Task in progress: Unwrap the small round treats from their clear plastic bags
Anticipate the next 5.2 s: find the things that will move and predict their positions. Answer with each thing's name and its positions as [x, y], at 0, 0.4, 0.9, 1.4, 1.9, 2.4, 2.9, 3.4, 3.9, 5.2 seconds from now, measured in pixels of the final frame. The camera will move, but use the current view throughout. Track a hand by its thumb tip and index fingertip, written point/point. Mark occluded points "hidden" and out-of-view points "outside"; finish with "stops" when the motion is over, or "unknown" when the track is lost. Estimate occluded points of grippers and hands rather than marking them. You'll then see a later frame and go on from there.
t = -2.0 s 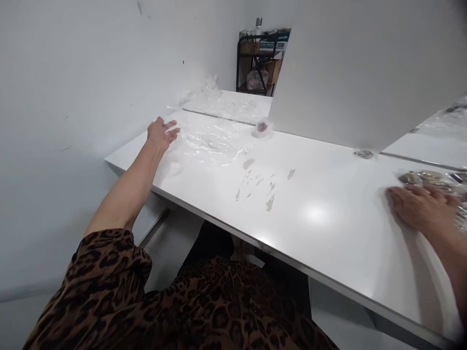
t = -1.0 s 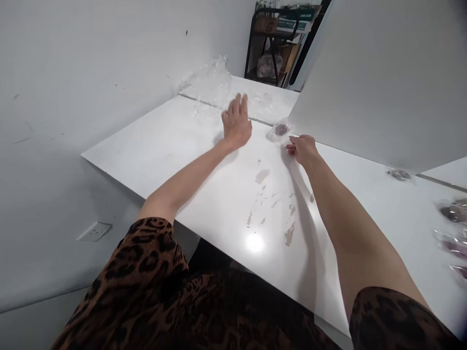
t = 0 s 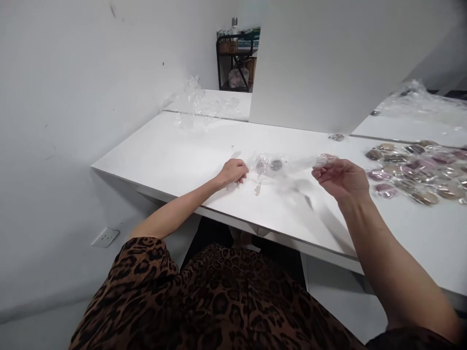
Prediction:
clear plastic bag: [276, 166] [279, 174] [264, 169] [255, 170] [257, 178] [258, 180] [255, 184] [261, 183] [256, 183] [189, 98]
pink round treat: [260, 166] [258, 172] [261, 170] [249, 170] hidden hidden hidden [283, 183] [296, 175] hidden
brown round treat: [276, 165] [277, 176] [278, 177] [264, 166] [264, 184] [267, 165] [276, 169] [272, 170] [272, 170] hidden
left hand: [247, 172]/[246, 173] [241, 154]/[240, 153] [258, 146]/[246, 129] [254, 152]/[253, 154] [245, 154]/[242, 162] [243, 150]/[241, 162] [235, 169]/[230, 173] [237, 184]/[225, 185] [238, 181]/[226, 185] [195, 90]/[176, 91]
right hand: [327, 163]/[331, 163] [335, 160]/[340, 156] [284, 162]/[285, 169] [287, 166]/[285, 160] [289, 175]/[295, 166] [275, 177]/[276, 164] [281, 174]/[283, 165] unknown

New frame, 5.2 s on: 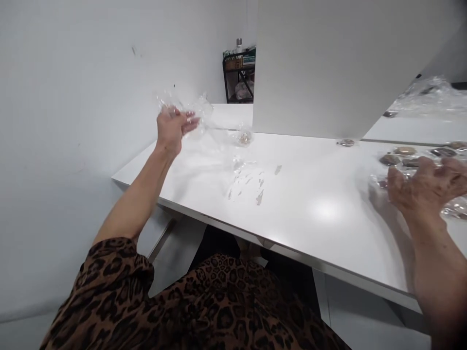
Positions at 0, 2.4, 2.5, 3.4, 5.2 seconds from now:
clear plastic bag: [191, 117] [181, 143] stops
clear plastic bag: [244, 138] [249, 171] [254, 171] [280, 181] [270, 185]
tan round treat: [244, 139] [255, 172] [261, 174] [279, 195] [265, 195]
left hand: [195, 111]/[178, 113] [251, 179]/[249, 176] [256, 178]/[256, 174] [277, 190]/[271, 187] [252, 158]/[250, 167]

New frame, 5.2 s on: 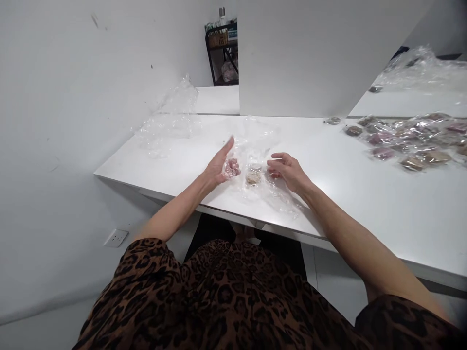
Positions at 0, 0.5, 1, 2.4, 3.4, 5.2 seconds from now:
clear plastic bag: [257, 167] [257, 163] [249, 119] [167, 122] stops
tan round treat: [253, 178] [253, 167] [257, 168] [253, 166] hidden hidden
clear plastic bag: hidden hidden hidden [227, 113] [228, 115] [280, 160]
left hand: [238, 141]/[236, 151] [234, 128]/[236, 129] [241, 57]/[260, 59] [183, 130]/[175, 134] [224, 120]/[226, 121] [257, 148]/[249, 152]
right hand: [265, 161]/[270, 157] [284, 175]/[283, 179] [318, 177]/[317, 180] [252, 176]/[259, 159] unknown

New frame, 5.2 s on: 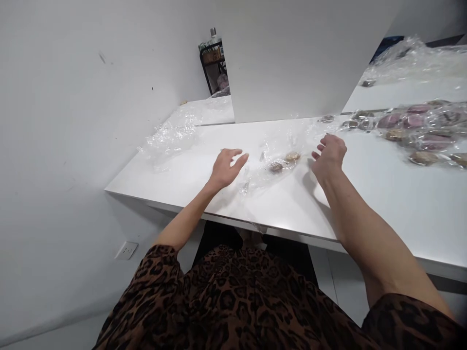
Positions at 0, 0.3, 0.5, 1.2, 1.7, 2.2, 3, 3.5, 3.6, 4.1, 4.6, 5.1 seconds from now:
clear plastic bag: [277, 163] [276, 163] [270, 164] [241, 162] [241, 121] [238, 142] [151, 90] [176, 140] [171, 129] stops
brown round treat: [276, 167] [276, 168] [273, 166] [254, 178] [254, 178] [254, 178] [254, 178] [254, 178] [252, 181] hidden hidden hidden
tan round treat: [292, 157] [291, 158] [287, 158] [261, 166] [261, 166] [261, 166] [261, 166] [261, 166] [257, 168] hidden hidden hidden
left hand: [249, 155]/[243, 159] [276, 155]/[264, 155] [263, 149]/[257, 151] [223, 111]/[240, 109] [184, 53]/[217, 36] [233, 108]/[240, 106] [128, 83]/[121, 77] [172, 147]/[162, 142] [160, 142]/[143, 140] [190, 169]/[175, 157] [189, 171]/[177, 160] [189, 170]/[178, 159]
right hand: [322, 133]/[318, 136] [314, 132]/[317, 126] [314, 133]/[319, 129] [281, 150]/[290, 146] [288, 149]/[295, 145] [239, 146]/[246, 128] [290, 180]/[293, 170] [276, 192]/[285, 177] [251, 191]/[259, 166] [273, 178]/[271, 173] [394, 138]/outside [383, 138]/[450, 133]

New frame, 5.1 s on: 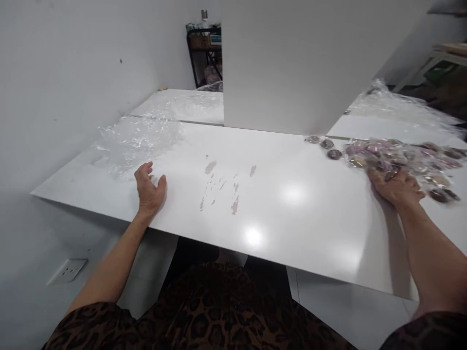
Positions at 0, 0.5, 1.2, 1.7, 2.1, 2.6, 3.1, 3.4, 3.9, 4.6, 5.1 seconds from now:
clear plastic bag: hidden hidden [210, 125] [212, 127] [243, 177] [250, 160] [254, 163] [248, 180] [248, 185] [251, 177] [231, 183]
dark brown wrapped treat: hidden hidden hidden hidden hidden hidden [251, 165] [247, 171] [254, 171] [249, 175] [241, 188]
left hand: [166, 179]/[152, 164] [161, 172]/[141, 159] [182, 117]/[167, 107] [212, 129]/[214, 129] [236, 153]/[233, 164] [247, 166]/[242, 162] [248, 172]/[246, 175] [242, 171]/[244, 164] [246, 167]/[249, 170] [222, 159]/[219, 166] [215, 125]/[228, 134]

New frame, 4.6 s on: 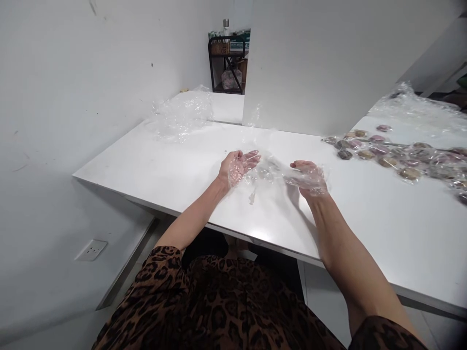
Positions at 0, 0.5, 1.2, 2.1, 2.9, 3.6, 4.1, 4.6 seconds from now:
clear plastic bag: [270, 169] [252, 171] [236, 149] [181, 154] [189, 161] [245, 196] [183, 89] [181, 112]
dark brown wrapped treat: [266, 170] [259, 179] [262, 202] [248, 180] [333, 174] [349, 176] stops
left hand: [243, 151]/[241, 157] [243, 116]/[255, 125] [228, 89]/[242, 98] [97, 72]/[121, 81] [131, 97]/[139, 111] [256, 184]/[245, 186] [227, 85]/[223, 96] [241, 131]/[239, 122]
right hand: [296, 160]/[300, 164] [286, 158]/[286, 161] [258, 171]/[257, 163] [244, 183]/[250, 168] [322, 166]/[338, 163] [263, 177]/[257, 165] [274, 172]/[274, 162] [272, 172]/[271, 166]

